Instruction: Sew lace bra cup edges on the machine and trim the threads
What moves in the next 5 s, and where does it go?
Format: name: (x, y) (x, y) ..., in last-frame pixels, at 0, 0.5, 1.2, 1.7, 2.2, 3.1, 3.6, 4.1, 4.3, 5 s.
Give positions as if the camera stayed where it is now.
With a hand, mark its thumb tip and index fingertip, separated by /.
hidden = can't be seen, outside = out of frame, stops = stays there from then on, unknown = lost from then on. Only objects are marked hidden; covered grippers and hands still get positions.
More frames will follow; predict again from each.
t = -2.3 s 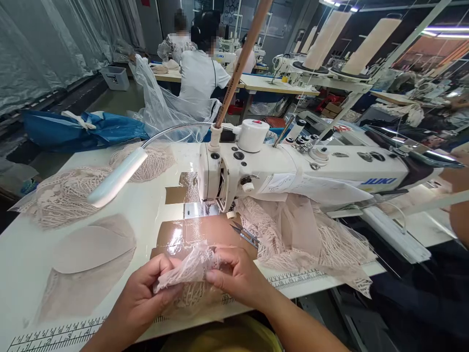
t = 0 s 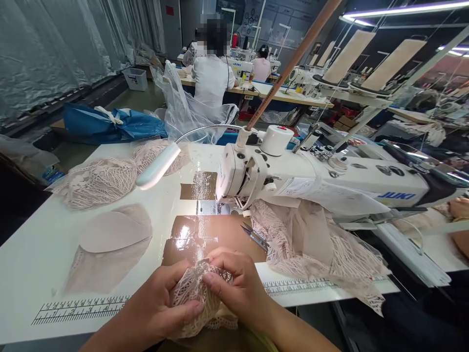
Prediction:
pale pink lace bra cup: (198, 296) (198, 295) (197, 292) (94, 181) stops
pale pink lace bra cup with oval pad: (110, 244) (110, 244) (110, 244) (110, 244) (194, 226) (194, 215) (194, 212) (194, 237) (200, 263) (205, 259)
left hand: (202, 303)/(201, 300) (207, 273)/(204, 276) (215, 257)/(206, 272) (181, 212)/(181, 214) (224, 243)/(220, 246) (217, 219)/(211, 226) (213, 214)/(215, 217) (200, 252)/(215, 246) (200, 254)/(213, 246) (214, 239)/(220, 220)
right hand: (206, 274)/(213, 286) (216, 262)/(225, 276) (217, 261)/(228, 269) (242, 237)/(240, 242) (230, 239)/(224, 237) (226, 224)/(219, 216) (234, 228)/(221, 217) (233, 228)/(221, 224) (233, 229)/(221, 229) (229, 231)/(221, 224)

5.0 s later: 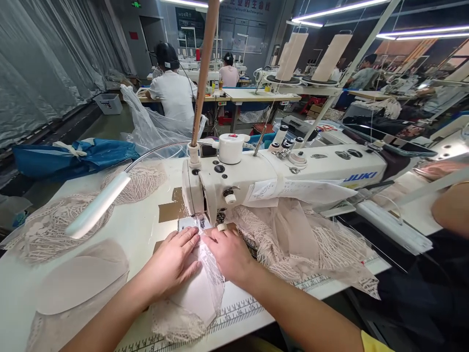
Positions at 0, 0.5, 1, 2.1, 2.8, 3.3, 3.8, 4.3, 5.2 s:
pale pink lace bra cup with oval pad: (191, 286) (179, 265) (170, 262) (169, 258) (169, 260) (171, 258) (170, 258) (171, 240) (167, 222)
left hand: (197, 260)/(202, 237) (180, 249)/(202, 232) (193, 255)/(191, 266) (199, 266)/(208, 267) (193, 255)/(203, 248) (192, 254)/(199, 254) (189, 251)/(203, 242) (188, 237)/(197, 237) (191, 233)/(202, 230)
right hand: (214, 247)/(205, 240) (212, 242)/(206, 239) (219, 248)/(210, 251) (225, 273)/(208, 268) (227, 271)/(216, 271) (227, 272)/(215, 270) (225, 268)/(214, 266) (217, 250)/(208, 248) (219, 243)/(203, 231)

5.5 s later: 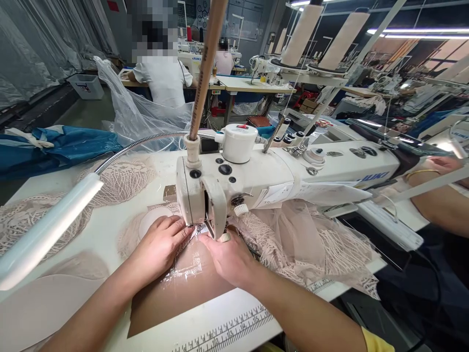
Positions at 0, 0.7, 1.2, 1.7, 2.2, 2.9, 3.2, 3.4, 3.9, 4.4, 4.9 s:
pale pink lace bra cup with oval pad: (157, 233) (168, 270) (169, 269) (164, 268) (167, 268) (167, 265) (170, 257) (171, 252) stops
left hand: (182, 238)/(195, 234) (192, 254)/(199, 245) (189, 252)/(195, 240) (150, 238)/(157, 237) (177, 256)/(181, 257) (178, 253)/(177, 259) (178, 244)/(172, 256) (177, 242)/(170, 256) unknown
right hand: (214, 247)/(199, 236) (216, 243)/(205, 241) (214, 248)/(202, 243) (199, 286)/(200, 278) (215, 258)/(206, 261) (216, 255)/(207, 254) (213, 246)/(201, 238) (215, 242)/(204, 236) (214, 250)/(202, 245) stops

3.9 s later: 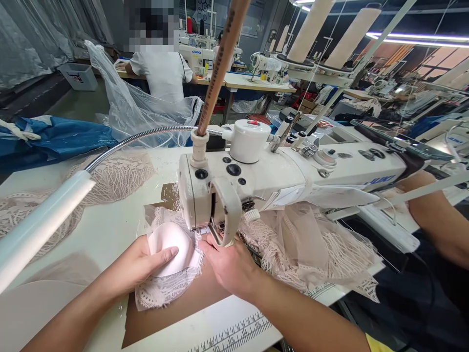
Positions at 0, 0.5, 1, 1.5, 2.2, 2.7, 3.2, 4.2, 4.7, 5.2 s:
pale pink lace bra cup with oval pad: (169, 256) (170, 255) (170, 253) (169, 249) (167, 244) (165, 247) (166, 244) (163, 238) stops
right hand: (214, 252)/(202, 247) (212, 254)/(203, 251) (212, 255)/(201, 248) (215, 254)/(201, 244) (212, 259)/(199, 256) (213, 251)/(198, 244) (218, 250)/(205, 246) (214, 252)/(201, 241) (215, 256)/(201, 249) (212, 256)/(199, 254)

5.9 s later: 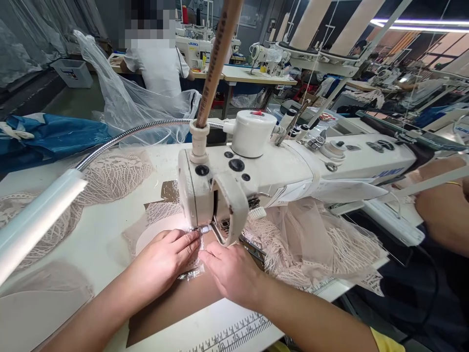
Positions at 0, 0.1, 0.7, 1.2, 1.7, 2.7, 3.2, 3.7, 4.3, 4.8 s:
pale pink lace bra cup with oval pad: (161, 237) (162, 236) (156, 233) (158, 234) (159, 233) (150, 218) (139, 214) stops
pale pink lace bra cup with oval pad: (38, 311) (38, 311) (38, 311) (38, 311) (38, 311) (38, 311) (38, 311) (108, 309) (183, 308) (184, 305)
left hand: (192, 253)/(200, 250) (192, 254)/(196, 254) (191, 245)/(192, 247) (193, 256)/(195, 262) (190, 257)/(200, 245) (186, 236)/(187, 233) (159, 237)/(160, 215) unknown
right hand: (212, 264)/(206, 263) (213, 263)/(205, 262) (216, 248)/(201, 233) (210, 248)/(202, 246) (212, 253)/(201, 244) (213, 247)/(197, 238) (213, 248)/(199, 240) (212, 249)/(199, 242) (202, 278)/(203, 273) (207, 269)/(213, 273)

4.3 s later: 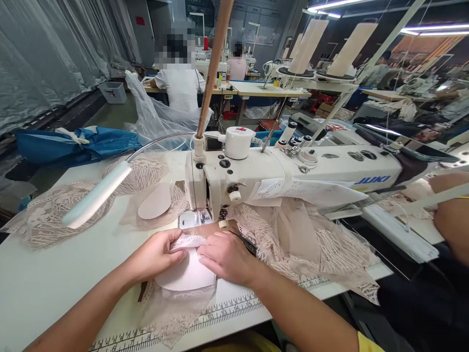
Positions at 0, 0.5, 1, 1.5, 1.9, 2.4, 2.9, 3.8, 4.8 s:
pale pink lace bra cup with oval pad: (183, 279) (184, 278) (191, 271) (189, 273) (189, 272) (188, 268) (183, 263) (176, 260) (175, 261)
left hand: (188, 251)/(185, 248) (194, 235)/(184, 237) (185, 222)/(183, 224) (194, 246)/(199, 237) (193, 248)/(199, 228) (194, 242)/(201, 230) (189, 235)/(200, 230) (192, 243)/(200, 237) (188, 247)/(205, 239)
right hand: (200, 258)/(201, 256) (205, 253)/(210, 257) (206, 243)/(202, 237) (208, 241)/(206, 238) (211, 238)/(203, 230) (213, 232)/(207, 230) (213, 232)/(211, 235) (215, 239)/(206, 240) (214, 240)/(204, 237)

